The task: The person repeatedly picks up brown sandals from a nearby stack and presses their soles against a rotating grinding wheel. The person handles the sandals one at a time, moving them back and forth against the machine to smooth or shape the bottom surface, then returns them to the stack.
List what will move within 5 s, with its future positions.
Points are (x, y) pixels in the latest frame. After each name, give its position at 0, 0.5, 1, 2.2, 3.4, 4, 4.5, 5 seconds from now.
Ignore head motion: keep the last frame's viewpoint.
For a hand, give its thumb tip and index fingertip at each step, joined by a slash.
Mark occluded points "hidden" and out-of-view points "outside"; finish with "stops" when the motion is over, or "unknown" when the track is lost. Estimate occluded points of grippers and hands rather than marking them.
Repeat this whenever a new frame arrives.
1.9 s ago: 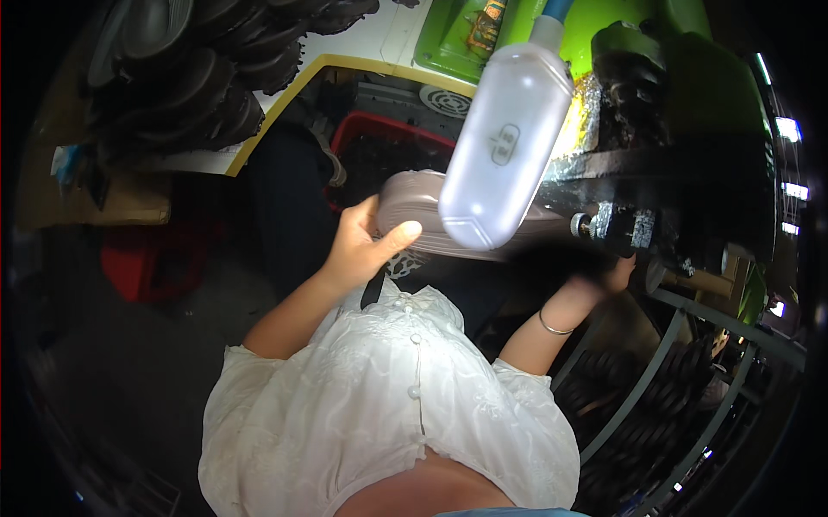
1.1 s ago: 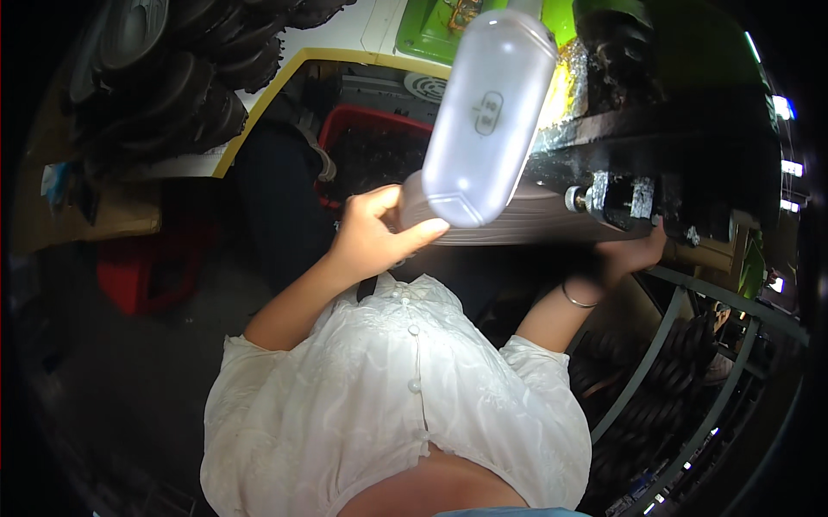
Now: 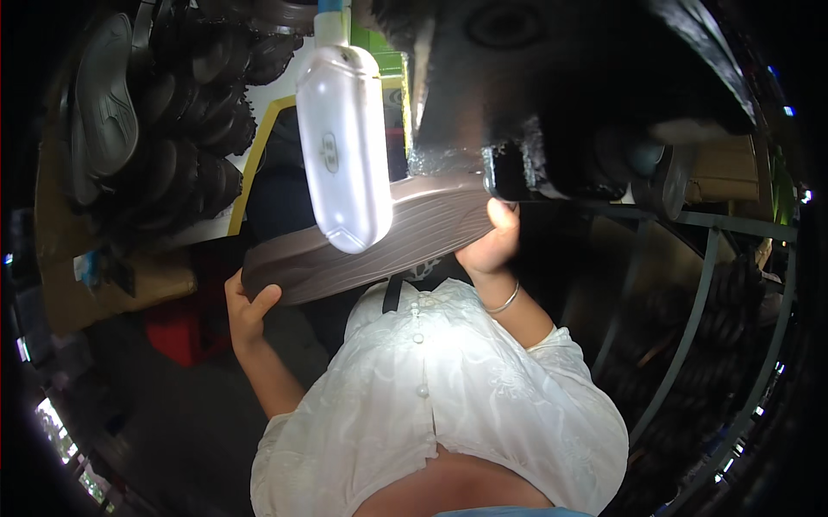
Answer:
brown sandal sole: (375, 239) (423, 237) (406, 235) (410, 228) (468, 230) (498, 214) (473, 210) (431, 219)
left hand: (278, 291)/(277, 265) (333, 277)/(333, 263) (337, 269)/(322, 248) (420, 219)/(396, 194) (465, 199)/(459, 186) (432, 225)/(431, 215) (393, 230)/(391, 221) (354, 254)/(355, 238)
right hand: (494, 205)/(479, 161) (557, 184)/(546, 151) (472, 212)/(481, 193) (520, 211)/(512, 188) (475, 268)/(461, 216) (623, 213)/(615, 187) (609, 201)/(605, 163) (561, 186)/(544, 138)

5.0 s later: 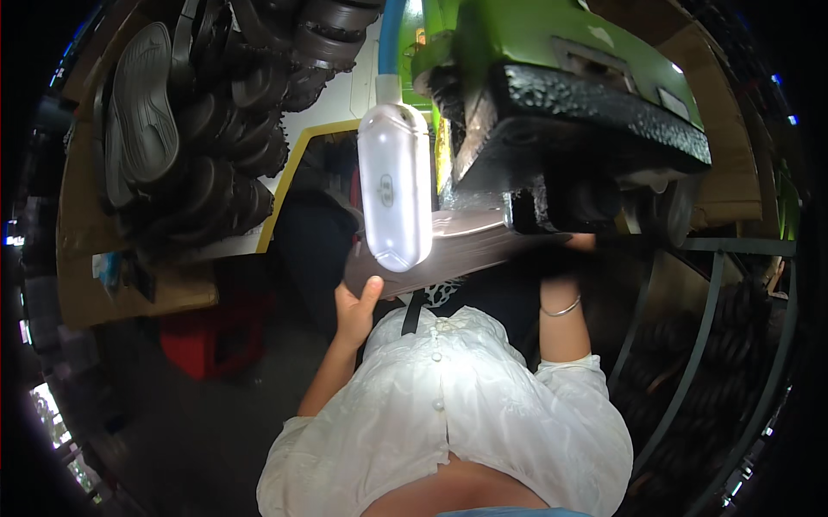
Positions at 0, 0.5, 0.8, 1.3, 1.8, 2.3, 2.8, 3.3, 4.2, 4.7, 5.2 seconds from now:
brown sandal sole: (453, 248) (417, 249) (459, 252) (557, 243) (552, 263) (527, 282) (561, 252) (550, 292) (711, 226) (676, 186) (690, 209)
brown sandal sole: (144, 103) (144, 103) (144, 103) (144, 103) (144, 103) (144, 103) (144, 103) (144, 103) (144, 103) (144, 103) (128, 196)
left hand: (378, 278)/(379, 263) (340, 278)/(340, 267) (439, 292)/(433, 282) (466, 261)/(470, 259) (447, 235)/(457, 234) (452, 232)/(455, 235) (464, 276)/(469, 260) (448, 257)/(450, 261) (418, 251)/(417, 246) (328, 193)/(321, 184) (163, 206)/(90, 251)
right hand: (571, 218)/(556, 174) (481, 244)/(483, 191) (470, 245)/(484, 182) (633, 251)/(618, 210) (615, 295)/(610, 233) (579, 314)/(584, 248) (671, 271)/(639, 221) (662, 319)/(654, 258) (767, 208)/(762, 213) (677, 151)/(692, 152) (572, 196)/(578, 181)

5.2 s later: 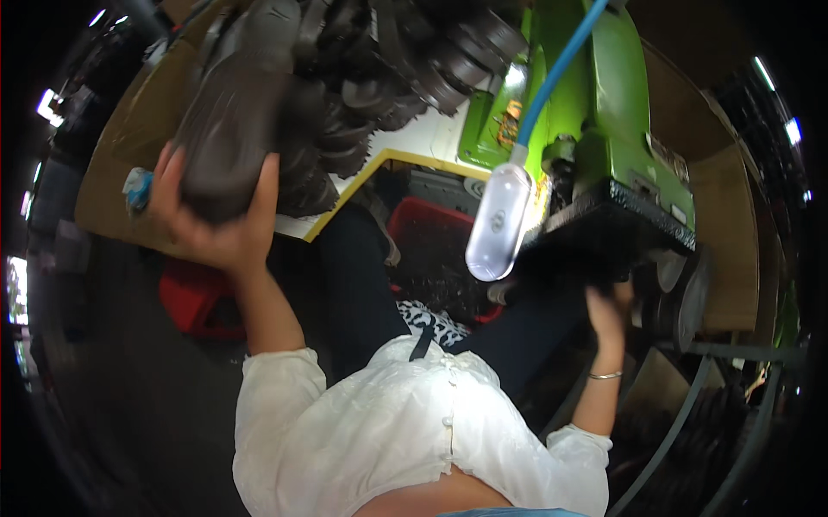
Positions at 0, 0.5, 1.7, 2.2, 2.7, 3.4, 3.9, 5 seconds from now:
brown sandal sole: (233, 129) (489, 314) (540, 313) (511, 293) (463, 296) (464, 301) (498, 316) (523, 296)
left hand: (273, 156)/(186, 154) (491, 320)/(471, 276) (494, 302)/(495, 289) (445, 284)/(448, 266) (380, 295)/(387, 276) (409, 338)/(412, 322) (503, 283)/(500, 272) (447, 291)/(441, 271)
right hand: (590, 278)/(598, 266) (456, 353)/(460, 327) (592, 364)/(593, 340) (611, 328)/(616, 295) (565, 310)/(559, 274) (508, 285)/(514, 261) (502, 340)/(494, 299) (630, 290)/(629, 254)

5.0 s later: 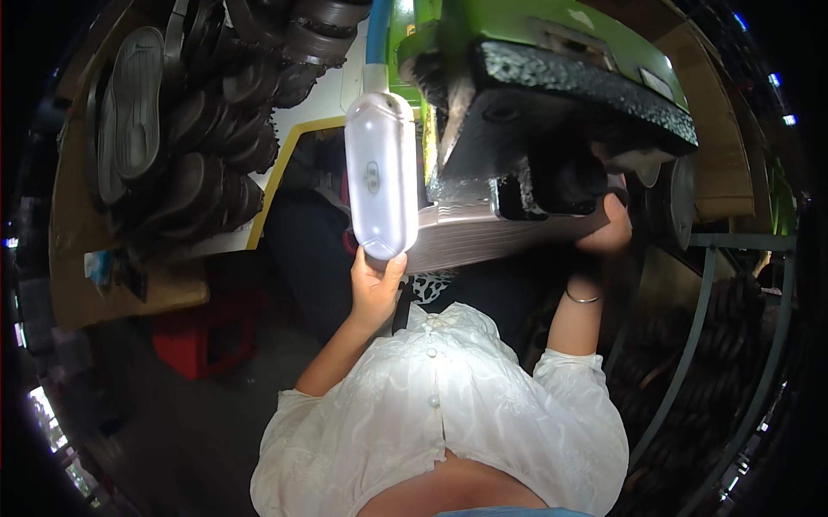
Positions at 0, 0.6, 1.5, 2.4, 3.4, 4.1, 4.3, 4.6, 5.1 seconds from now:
brown sandal sole: (485, 235) (381, 245) (463, 261) (526, 231) (525, 235) (504, 230) (459, 237) (383, 244) (404, 245)
left hand: (402, 252)/(390, 231) (283, 255)/(267, 235) (447, 252)/(409, 208) (430, 240)/(426, 221) (437, 232)/(413, 208) (395, 244)/(387, 223) (353, 250)/(344, 231) (274, 254)/(265, 237) (320, 277)/(317, 260)
right hand: (609, 200)/(598, 158) (483, 238)/(480, 199) (505, 302)/(502, 281) (635, 220)/(639, 180) (648, 224)/(642, 185) (611, 217)/(610, 171) (564, 209)/(566, 163) (474, 232)/(478, 196) (447, 241)/(459, 193)

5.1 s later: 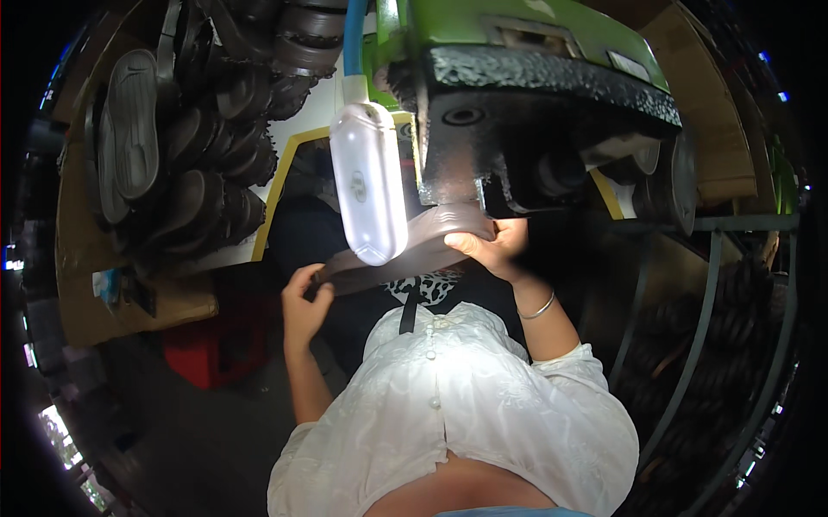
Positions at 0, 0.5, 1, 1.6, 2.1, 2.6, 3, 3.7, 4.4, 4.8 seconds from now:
brown sandal sole: (408, 248) (436, 250) (443, 252) (595, 235) (685, 190) stops
brown sandal sole: (135, 123) (135, 123) (135, 123) (135, 123) (135, 123) (125, 129) (81, 293) (474, 250) (531, 231) (475, 229)
left hand: (326, 285)/(323, 267) (424, 251)/(406, 231) (426, 261)/(406, 243) (423, 248)/(413, 228) (359, 220)/(364, 212) (173, 157)/(137, 160) (130, 313)/(71, 341) (494, 237)/(482, 212) (467, 251)/(464, 236) (401, 259)/(394, 235)
right hand: (448, 241)/(457, 192) (473, 228)/(483, 181) (453, 239)/(461, 171) (635, 220)/(644, 206) (691, 223)/(693, 222) (523, 188)/(528, 174) (443, 203)/(442, 187) (447, 314)/(446, 284) (633, 229)/(639, 197) (613, 201)/(600, 178)

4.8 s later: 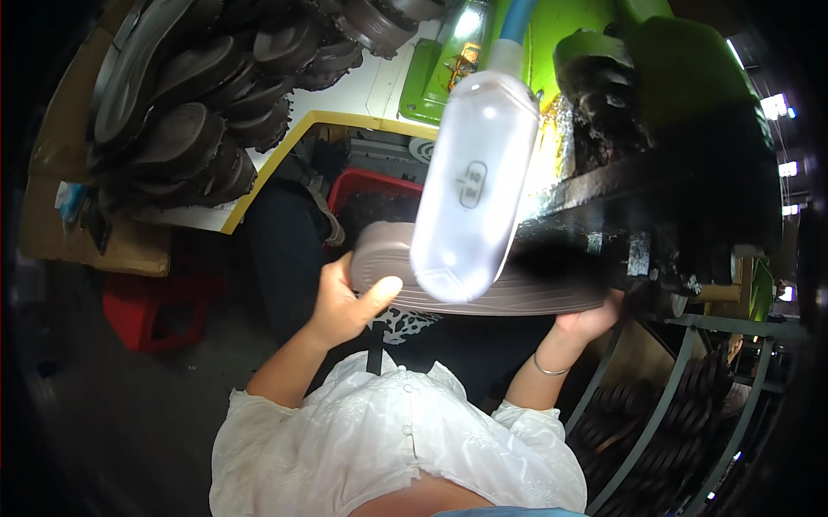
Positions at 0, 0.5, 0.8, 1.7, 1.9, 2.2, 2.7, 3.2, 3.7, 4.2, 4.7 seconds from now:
brown sandal sole: (485, 274) (415, 282) (375, 289) (468, 309) (485, 309) (501, 292) (484, 279) (414, 275) (406, 275) (468, 264) (497, 301)
left hand: (396, 285)/(394, 255) (315, 297)/(313, 266) (261, 311)/(266, 289) (470, 272)/(467, 252) (444, 276)/(445, 257) (424, 288)/(425, 271) (386, 287)/(390, 265) (304, 292)/(311, 281) (322, 299)/(324, 284) (433, 292)/(432, 264) (447, 274)/(441, 276)
right hand: (615, 280)/(609, 254) (549, 280)/(536, 243) (488, 283)/(472, 243) (448, 364)/(438, 329) (524, 354)/(518, 327) (598, 305)/(603, 274) (606, 291)/(605, 254) (558, 280)/(547, 240) (467, 279)/(476, 246) (466, 278)/(482, 240) (493, 325)/(522, 282)

